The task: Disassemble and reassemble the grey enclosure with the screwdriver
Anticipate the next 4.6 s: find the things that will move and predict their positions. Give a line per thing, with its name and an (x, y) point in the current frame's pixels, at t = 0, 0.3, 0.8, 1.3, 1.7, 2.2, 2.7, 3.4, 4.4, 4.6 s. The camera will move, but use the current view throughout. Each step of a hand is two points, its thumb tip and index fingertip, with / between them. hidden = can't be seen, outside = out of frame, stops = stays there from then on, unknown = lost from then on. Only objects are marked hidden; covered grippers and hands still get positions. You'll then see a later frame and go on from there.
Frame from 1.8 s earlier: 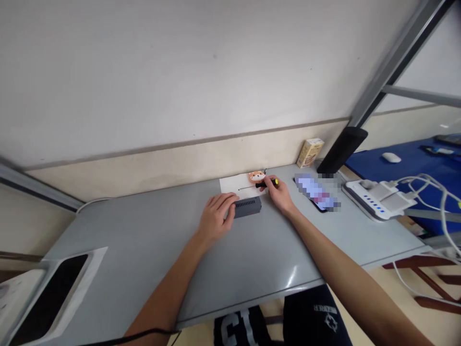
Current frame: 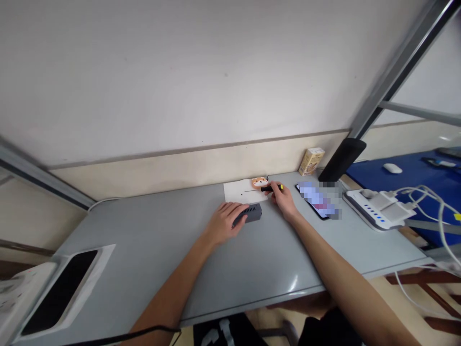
black and yellow screwdriver: (269, 188) (268, 189) (273, 188) (280, 190) (281, 190) (280, 191) (281, 192) (285, 190) (282, 188) (282, 187)
left hand: (244, 216)/(250, 208) (244, 215)/(250, 207) (243, 216)/(249, 209) (244, 216)/(251, 209) (249, 215)/(252, 208) (248, 215)/(253, 207) (248, 216)/(255, 206) (249, 216)/(257, 206) (235, 208)/(238, 210) (238, 219)/(240, 210)
right hand: (272, 180)/(267, 186) (269, 182)/(265, 188) (276, 180)/(270, 185) (283, 182)/(280, 185) (284, 183)/(282, 186) (283, 184)/(282, 186) (283, 184)/(283, 186) (288, 183)/(287, 185) (285, 180)/(282, 185) (285, 180)/(282, 184)

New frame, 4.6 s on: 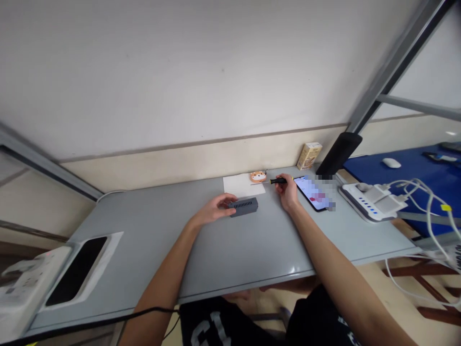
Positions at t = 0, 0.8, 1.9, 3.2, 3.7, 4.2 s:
black and yellow screwdriver: (279, 181) hidden (275, 199) (265, 203) (261, 208) (261, 211)
left hand: (235, 210)/(237, 202) (237, 201)/(236, 196) (237, 204)/(240, 202) stops

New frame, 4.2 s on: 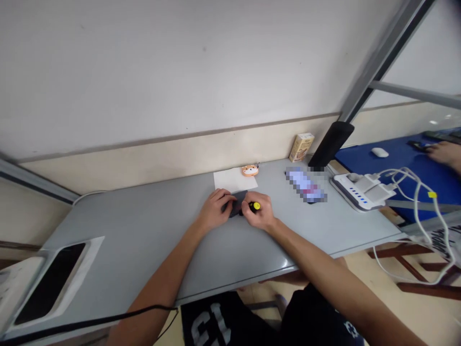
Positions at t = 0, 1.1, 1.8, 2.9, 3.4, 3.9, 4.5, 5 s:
black and yellow screwdriver: (253, 207) (256, 203) (252, 207) (269, 190) (271, 184) (272, 183) (276, 180) (265, 186)
grey enclosure: (237, 203) (239, 203) (237, 204) (241, 203) (240, 202) (237, 204) (238, 202) (226, 218)
left hand: (232, 202)/(237, 202) (229, 202)/(236, 203) (228, 202)/(236, 203) (244, 214)/(244, 209) (235, 205)/(238, 204) (221, 185)/(223, 184) (234, 207)/(233, 197) (223, 198)/(231, 193)
right hand: (243, 203)/(246, 212) (247, 199)/(250, 209) (244, 203)/(247, 213) (268, 181)/(268, 189) (272, 176)/(269, 184) (276, 175)/(273, 180) (280, 172)/(277, 177) (264, 179)/(263, 185)

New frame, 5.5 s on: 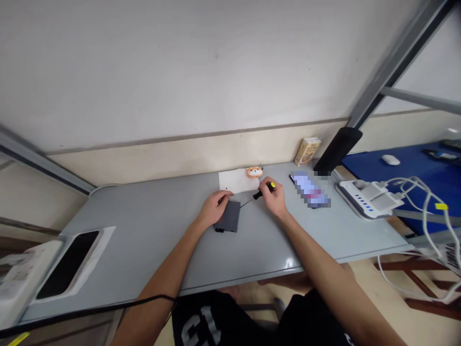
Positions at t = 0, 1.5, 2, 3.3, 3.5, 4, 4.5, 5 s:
black and yellow screwdriver: (263, 190) (268, 189) stops
left hand: (228, 196)/(233, 196) (245, 212)/(244, 209) (240, 204)/(240, 206) (228, 192)/(229, 189) (229, 192)/(229, 192) (229, 190)/(229, 192) (228, 181)/(229, 182) (229, 211)/(230, 202)
right hand: (261, 185)/(261, 192) (271, 180)/(268, 187) (274, 178)/(271, 184) stops

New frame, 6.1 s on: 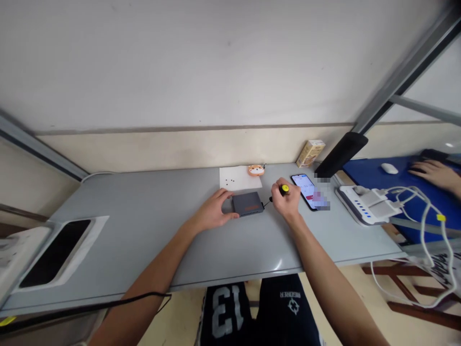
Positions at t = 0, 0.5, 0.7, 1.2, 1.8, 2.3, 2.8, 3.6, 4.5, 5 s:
black and yellow screwdriver: (279, 193) (281, 191) (273, 198) (280, 195) (260, 199) (275, 191) (273, 191) (269, 187) (261, 178) (261, 177)
grey enclosure cover: hidden hidden hidden (249, 204) (248, 204) (262, 203) stops
left hand: (238, 216)/(237, 197) (237, 215)/(238, 196) (238, 216)/(238, 197) (239, 215)/(238, 196) (239, 216)/(238, 192) (236, 214)/(237, 193) (221, 191)/(226, 192) (241, 213)/(243, 197) (241, 213)/(246, 206) (242, 213)/(246, 205)
right hand: (275, 186)/(280, 195) (277, 184)/(280, 194) (270, 189)/(274, 200) (273, 187)/(278, 199) (252, 193)/(252, 202) (272, 184)/(272, 192) (270, 182)/(269, 192) (260, 183)/(266, 181) (271, 163)/(261, 173) (269, 165)/(262, 173)

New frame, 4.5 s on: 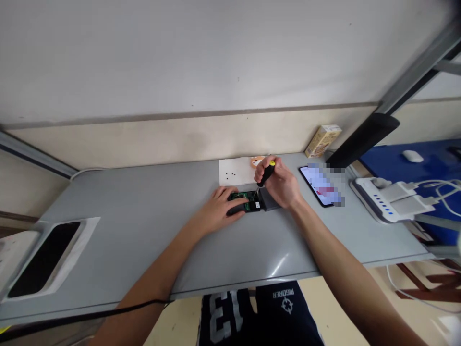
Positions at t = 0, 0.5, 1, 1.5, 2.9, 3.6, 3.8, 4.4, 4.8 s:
black and yellow screwdriver: (267, 173) (267, 172) (268, 171) (270, 171) (269, 169) (272, 171) (271, 172) (275, 172) (261, 181)
left hand: (243, 212)/(249, 203) (244, 211)/(249, 201) (245, 211)/(250, 201) (245, 211)/(250, 201) (244, 211)/(250, 201) (244, 211)/(251, 201) (244, 211)/(250, 201) (241, 208)/(247, 197) (227, 194)/(235, 190)
right hand: (279, 155)/(266, 167) (276, 157)/(268, 167) (278, 156)/(272, 163) (279, 156)/(274, 165) (279, 154)/(270, 164) (281, 155)/(272, 170) (282, 154)/(273, 170) (283, 156)/(275, 171) (262, 171)/(262, 186)

